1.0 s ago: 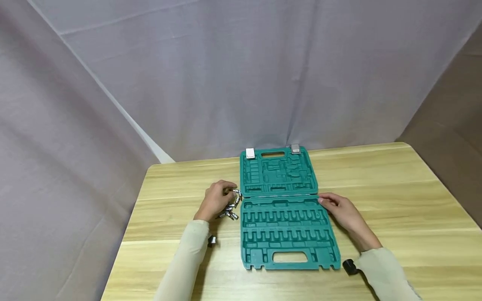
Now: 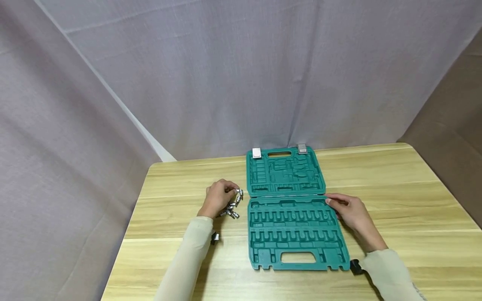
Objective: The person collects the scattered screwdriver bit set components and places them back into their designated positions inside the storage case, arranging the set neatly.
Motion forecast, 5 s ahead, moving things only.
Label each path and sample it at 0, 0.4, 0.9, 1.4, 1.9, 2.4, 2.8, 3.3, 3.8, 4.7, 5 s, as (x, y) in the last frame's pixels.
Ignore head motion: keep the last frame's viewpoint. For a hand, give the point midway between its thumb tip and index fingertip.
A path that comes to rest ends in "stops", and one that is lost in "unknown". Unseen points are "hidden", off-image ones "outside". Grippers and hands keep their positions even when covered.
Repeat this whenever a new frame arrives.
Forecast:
left hand: (246, 189) (244, 185) (256, 186) (257, 187) (248, 182) (237, 186) (237, 188) (238, 188) (239, 190) (239, 184) (241, 184)

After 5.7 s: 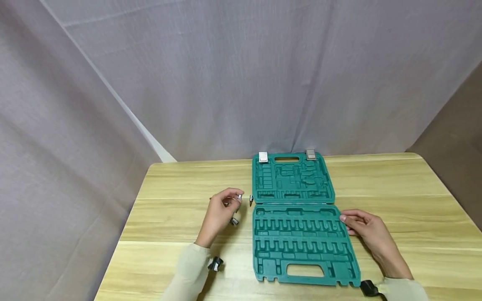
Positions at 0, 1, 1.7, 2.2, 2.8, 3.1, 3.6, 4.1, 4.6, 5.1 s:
chrome socket screwdriver bit: (240, 198) (262, 216) (265, 222) stops
left hand: (250, 195) (271, 217) (274, 221) (275, 219) (273, 221) (272, 221) (271, 222) (266, 210) (252, 195) (260, 195)

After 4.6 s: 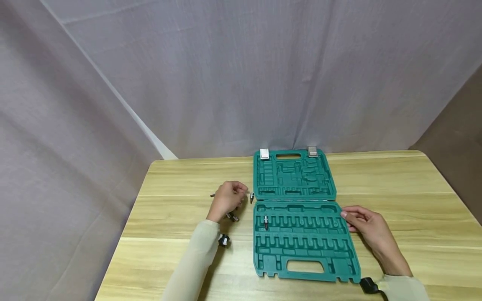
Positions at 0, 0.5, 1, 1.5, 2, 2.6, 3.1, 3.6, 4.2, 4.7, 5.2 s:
chrome socket screwdriver bit: (252, 197) (251, 196) (252, 196) (250, 197) (248, 197) (251, 197) (256, 210) (262, 221) (272, 234) (277, 243) (277, 244)
left hand: (253, 192) (261, 192) (260, 196) (257, 195) (256, 191) (259, 194) (265, 205) (270, 215) (280, 229) (286, 238) (287, 242)

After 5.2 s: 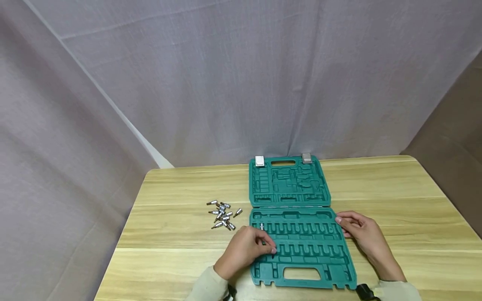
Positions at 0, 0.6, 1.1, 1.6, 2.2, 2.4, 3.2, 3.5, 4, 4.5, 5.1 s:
chrome socket screwdriver bit: (238, 212) (238, 212) (238, 212) (238, 212) hidden hidden (241, 211) (241, 211) (241, 211) (244, 216) (246, 219)
left hand: (283, 248) (282, 246) (281, 246) (279, 239) (259, 213) (254, 209) (251, 209) (251, 211) stops

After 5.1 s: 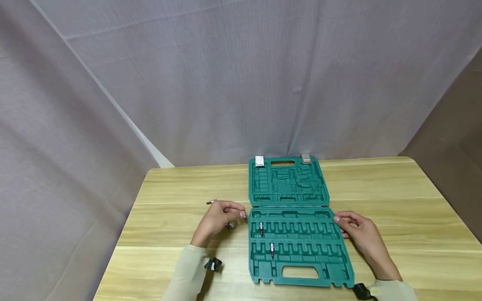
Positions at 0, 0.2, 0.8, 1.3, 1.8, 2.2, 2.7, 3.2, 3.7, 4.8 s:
chrome socket screwdriver bit: (245, 217) (248, 218) (257, 219) (264, 223) (269, 225) (273, 226) stops
left hand: (252, 211) (256, 213) (265, 213) (272, 218) (277, 219) (282, 222) (286, 225) (285, 224) (284, 225) (276, 209)

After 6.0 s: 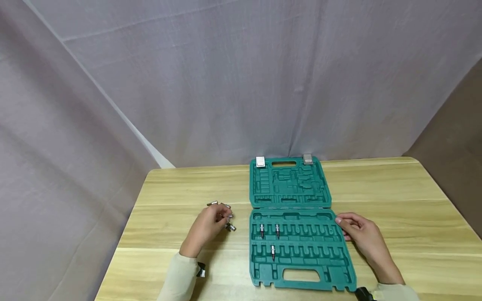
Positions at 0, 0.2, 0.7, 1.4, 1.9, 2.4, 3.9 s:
chrome socket screwdriver bit: (232, 227) (232, 227) (232, 227) (239, 229) (241, 222) (241, 225) (261, 225)
left hand: (238, 216) (238, 225) (241, 228) (247, 228) (250, 224) (250, 222) (270, 220)

